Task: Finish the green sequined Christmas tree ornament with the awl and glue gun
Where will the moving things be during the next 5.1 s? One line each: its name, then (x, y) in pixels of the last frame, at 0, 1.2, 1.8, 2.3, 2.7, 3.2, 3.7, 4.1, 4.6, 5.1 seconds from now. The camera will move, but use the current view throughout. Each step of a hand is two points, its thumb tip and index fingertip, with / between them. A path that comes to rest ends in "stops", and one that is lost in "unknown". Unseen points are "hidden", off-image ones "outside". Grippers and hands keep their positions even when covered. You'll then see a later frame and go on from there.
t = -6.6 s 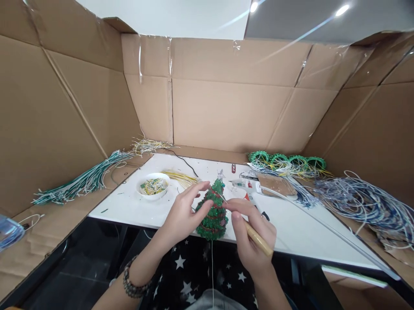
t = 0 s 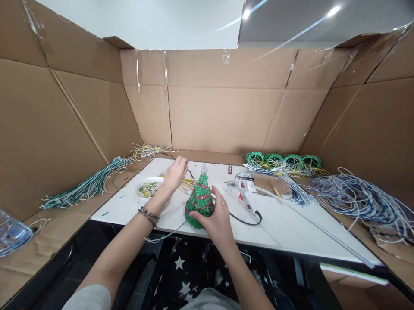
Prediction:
yellow and white wire: hidden (183, 203) (187, 200) (207, 243) (218, 241) stops
left hand: (185, 164)/(189, 164) (168, 206)/(175, 205) (171, 207)/(178, 204) outside/(224, 309) (227, 296)/(232, 296) (227, 291)/(233, 291) (229, 293)/(231, 295) (229, 294)/(232, 294) (228, 295)/(231, 296) (224, 291)/(229, 292)
right hand: (192, 209)/(211, 186) (192, 204)/(211, 191) (196, 205)/(208, 192) (206, 209)/(203, 210) (206, 206)/(204, 206) (203, 207)/(200, 207) (203, 206)/(200, 206) (203, 206)/(200, 206) (207, 205)/(204, 205) (206, 204)/(202, 205)

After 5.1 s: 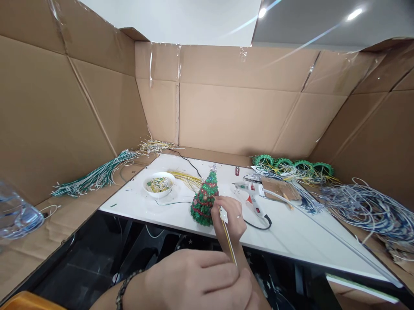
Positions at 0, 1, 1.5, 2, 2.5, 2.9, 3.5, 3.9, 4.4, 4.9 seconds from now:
yellow and white wire: (229, 241) (222, 239) (223, 238) (223, 237) (212, 225) (212, 243) (197, 198) (209, 206) (210, 206) (200, 212)
left hand: (239, 295)/(244, 296) (237, 291)/(243, 284) (233, 294)/(245, 304) (233, 286)/(243, 290) (215, 257)/(227, 254) (204, 228)/(214, 229) (193, 192)/(199, 191) (208, 196)/(217, 193) (207, 197)/(213, 198) (200, 202)/(207, 202)
right hand: (217, 203)/(214, 204) (213, 206)/(210, 203) (215, 203)/(212, 203) (215, 204)/(212, 204) (214, 201)/(214, 194) (207, 205)/(219, 184) (193, 211)/(206, 186) (197, 210)/(207, 188) (197, 208)/(208, 187) (201, 206)/(222, 183)

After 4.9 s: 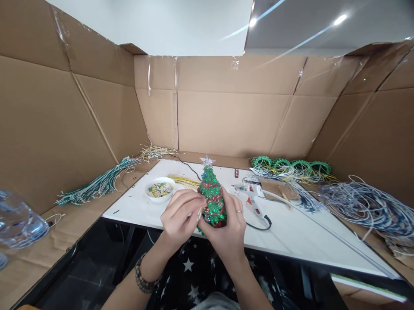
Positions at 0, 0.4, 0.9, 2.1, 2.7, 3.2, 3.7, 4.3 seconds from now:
green sequined Christmas tree: (211, 200) (210, 203) (212, 206) (223, 193) (231, 192) (235, 202) (229, 206) (244, 200)
left hand: (200, 205)/(206, 204) (205, 218)/(207, 216) (209, 217)/(214, 210) (205, 203)/(204, 196) (208, 200)/(209, 206) (203, 205)/(207, 210) (210, 201)/(212, 198) (210, 202)/(212, 207)
right hand: (201, 208)/(220, 185) (200, 214)/(220, 189) (201, 217)/(221, 192) (241, 178)/(224, 176) (251, 189)/(239, 175) (241, 207)/(252, 194) (216, 211)/(246, 202) (244, 204)/(256, 197)

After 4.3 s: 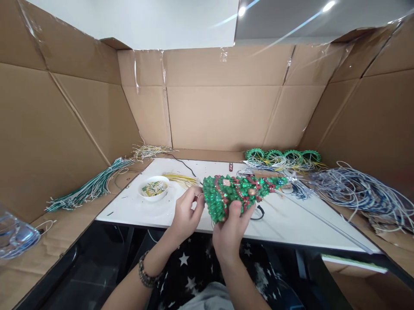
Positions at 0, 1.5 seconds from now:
green sequined Christmas tree: (235, 194) (224, 200)
left hand: (202, 198)/(204, 202) (209, 205)/(209, 201)
right hand: (234, 198)/(248, 190) (213, 211)/(239, 185)

